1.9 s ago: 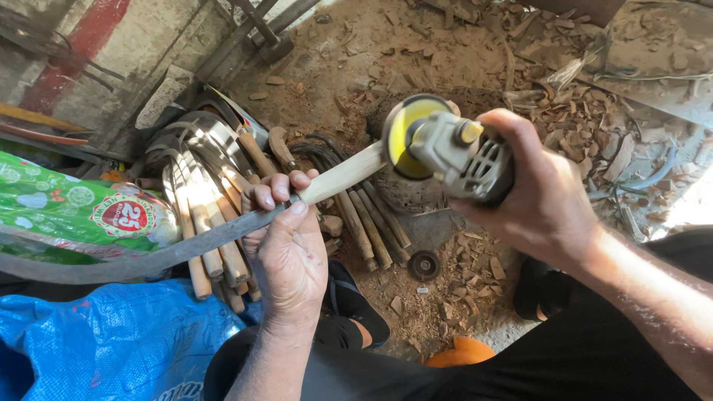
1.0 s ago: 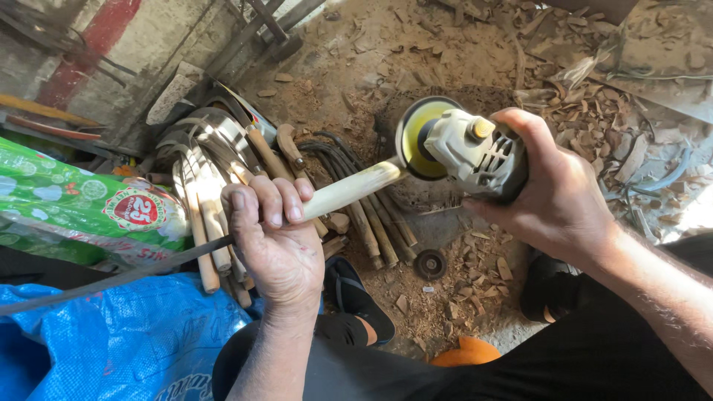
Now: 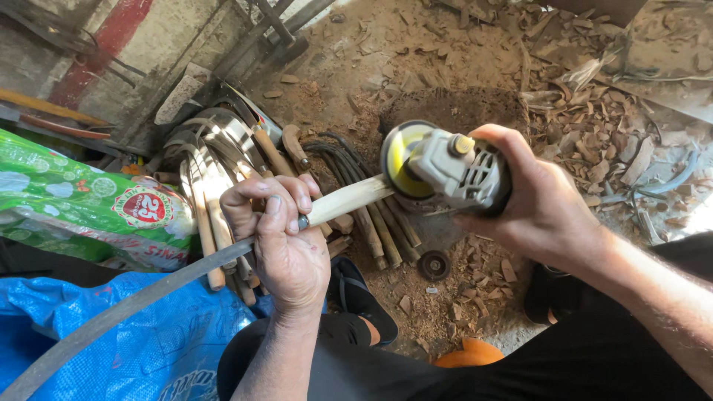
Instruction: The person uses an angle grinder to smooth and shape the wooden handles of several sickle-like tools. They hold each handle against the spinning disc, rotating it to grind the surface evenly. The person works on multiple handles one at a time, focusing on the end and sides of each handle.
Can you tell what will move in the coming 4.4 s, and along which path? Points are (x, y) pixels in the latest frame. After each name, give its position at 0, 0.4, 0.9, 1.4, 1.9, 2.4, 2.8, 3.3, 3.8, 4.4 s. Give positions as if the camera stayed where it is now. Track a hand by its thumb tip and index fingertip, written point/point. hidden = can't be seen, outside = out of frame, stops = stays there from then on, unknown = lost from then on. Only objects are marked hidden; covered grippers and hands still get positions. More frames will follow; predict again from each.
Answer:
sickle with pale wooden handle: (315, 215) (323, 212) (313, 212) (299, 214) (278, 200) (206, 161) (195, 159) (164, 187) (164, 196) (176, 199)
angle grinder with yellow disc: (451, 167) (426, 195) (432, 189) (439, 181) (587, 85) (539, 116) (485, 191) (449, 222) (452, 212) (448, 213)
left hand: (279, 200)/(273, 199) (290, 199)/(285, 200) (275, 200)/(270, 195) (251, 197)/(250, 204) (233, 164)/(247, 182) (232, 161)/(241, 159) (215, 171)/(216, 145) (207, 192)/(188, 163) (212, 192)/(229, 182) (220, 187)/(227, 175)
right hand: (456, 223)/(466, 138) (441, 251)/(441, 161) (448, 243)/(450, 157) (454, 236)/(460, 154) (546, 157)/(628, 55) (511, 191)/(566, 93) (484, 254)/(505, 163) (459, 271)/(469, 185) (456, 268)/(467, 183) (453, 263)/(469, 182)

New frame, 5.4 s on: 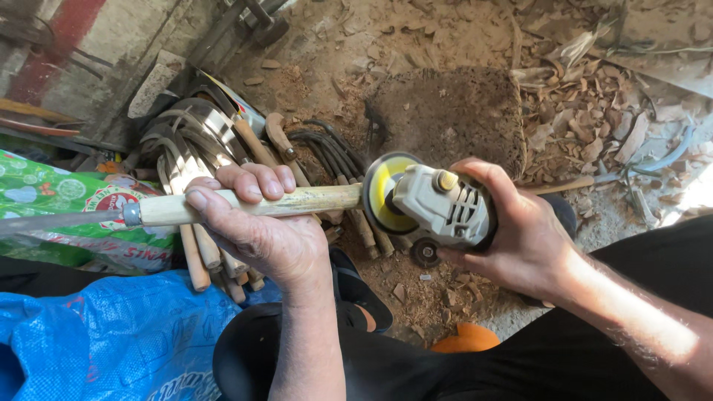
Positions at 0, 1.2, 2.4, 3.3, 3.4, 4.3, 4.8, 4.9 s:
sickle with pale wooden handle: (152, 212) (154, 211) (165, 208) (197, 192) (195, 193) (193, 193) (198, 175) (194, 178)
angle grinder with yellow disc: (437, 204) (443, 205) (441, 213) (461, 194) (458, 190) (447, 193) (450, 191) (452, 187)
left hand: (188, 198)/(225, 194) (185, 207)/(227, 186) (196, 200)/(236, 183) (228, 176)/(266, 174) (227, 178)/(265, 175) (232, 192)/(243, 169) (228, 180)/(247, 149) (226, 183)/(248, 152)

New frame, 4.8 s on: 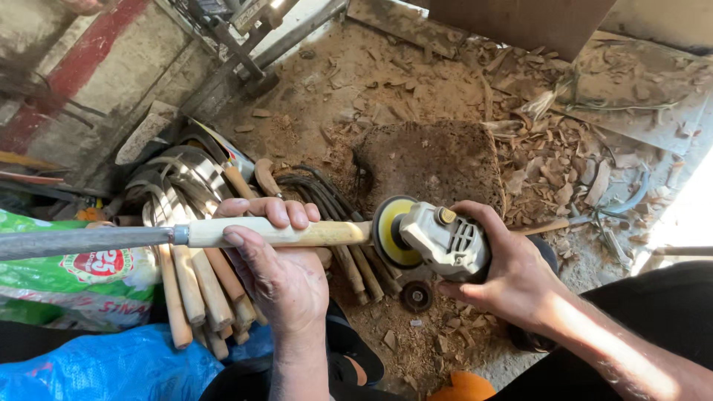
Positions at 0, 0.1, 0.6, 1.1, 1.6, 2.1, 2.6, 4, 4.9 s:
sickle with pale wooden handle: (199, 233) (196, 236) (194, 245) (188, 251) (189, 253) (192, 258) (188, 261) (183, 276) (178, 276)
left hand: (229, 237)/(247, 205) (228, 240)/(248, 208) (232, 248)/(250, 218) (241, 233)/(230, 211) (238, 238)/(242, 218) (248, 242)/(243, 222) (239, 238)/(248, 224) (240, 256)/(253, 245) (245, 247)/(245, 243)

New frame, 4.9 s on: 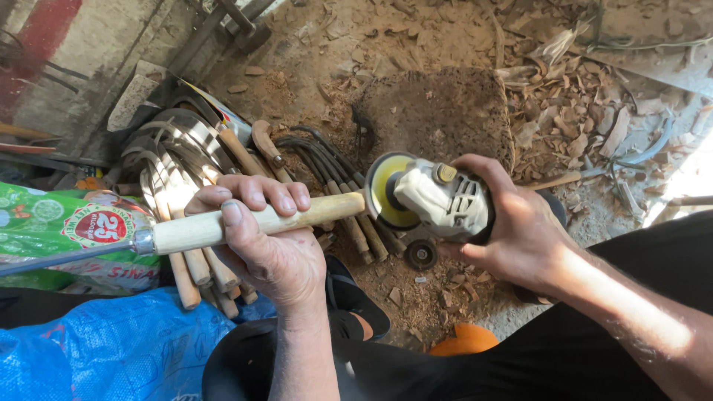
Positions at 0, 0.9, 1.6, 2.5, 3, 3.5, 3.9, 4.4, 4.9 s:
sickle with pale wooden handle: (165, 237) (106, 246) (132, 255) (146, 250) (142, 243) (145, 253) (148, 253) (155, 257) (143, 247)
angle grinder with yellow disc: (437, 198) (441, 202) (426, 211) (427, 222) (425, 217) (425, 220) (428, 212) (429, 213) (425, 227)
left hand: (233, 205)/(235, 202) (142, 249)/(177, 212) (171, 261)/(198, 222) (174, 266)/(210, 218) (176, 241)/(205, 216) (167, 267)/(215, 225) (168, 267)/(210, 221) (171, 275)/(216, 221) (164, 259)/(203, 217)
right hand: (445, 253)/(459, 161) (445, 256)/(463, 168) (436, 265)/(446, 177) (435, 277)/(434, 182) (439, 270)/(442, 179) (438, 272)/(442, 182) (438, 269)/(445, 180) (435, 271)/(442, 180) (440, 281)/(434, 184)

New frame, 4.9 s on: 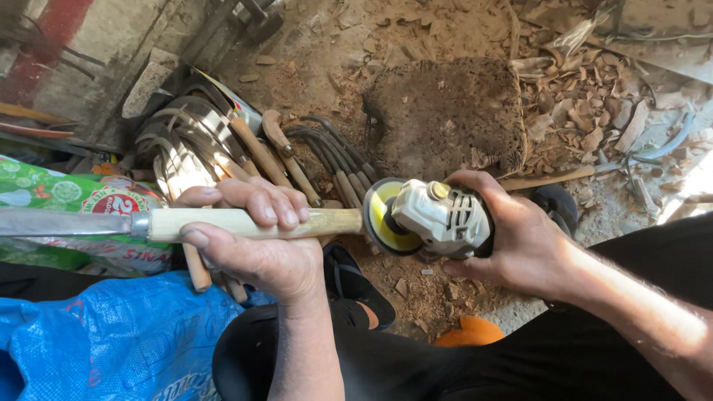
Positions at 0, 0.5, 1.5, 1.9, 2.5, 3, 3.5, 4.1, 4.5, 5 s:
sickle with pale wooden handle: (160, 225) (121, 183) (140, 205) (139, 214) (149, 225) (153, 223) (150, 226) (142, 239) (109, 222) (127, 231)
angle grinder with yellow disc: (435, 216) (448, 194) (433, 209) (430, 221) (432, 215) (435, 213) (433, 218) (435, 215) (446, 202) (436, 208)
left hand: (180, 237)/(217, 198) (146, 201)/(149, 159) (171, 217)/(184, 171) (175, 224)/(188, 184) (178, 239)/(211, 191) (176, 243)/(225, 194) (180, 234)/(220, 196) (190, 227)/(219, 204) (133, 223)/(168, 190) (161, 228)/(188, 201)
right hand: (448, 270)/(446, 174) (451, 252)/(468, 161) (442, 265)/(450, 174) (440, 271)/(441, 184) (443, 271)/(447, 173) (444, 271)/(444, 173) (443, 268)/(447, 184) (446, 269)/(453, 178) (453, 257)/(467, 169) (445, 262)/(454, 175)

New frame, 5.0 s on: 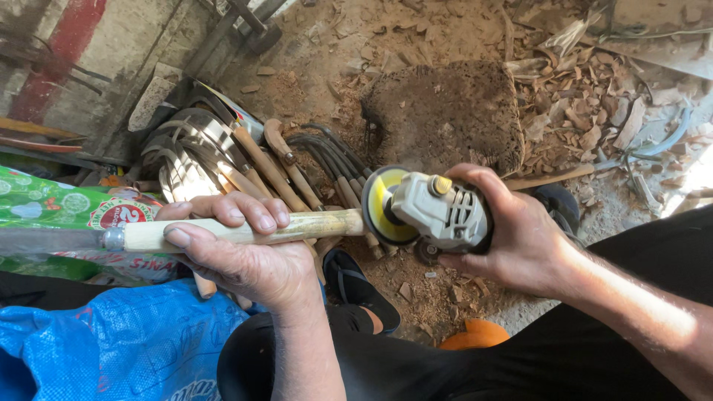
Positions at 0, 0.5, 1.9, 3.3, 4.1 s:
sickle with pale wooden handle: (135, 237) (138, 240) (163, 233) (158, 241) (160, 247)
left hand: (167, 233)/(193, 208) (170, 237)/(196, 205) (177, 250)/(227, 208) (164, 262)/(219, 213) (163, 275)/(218, 220)

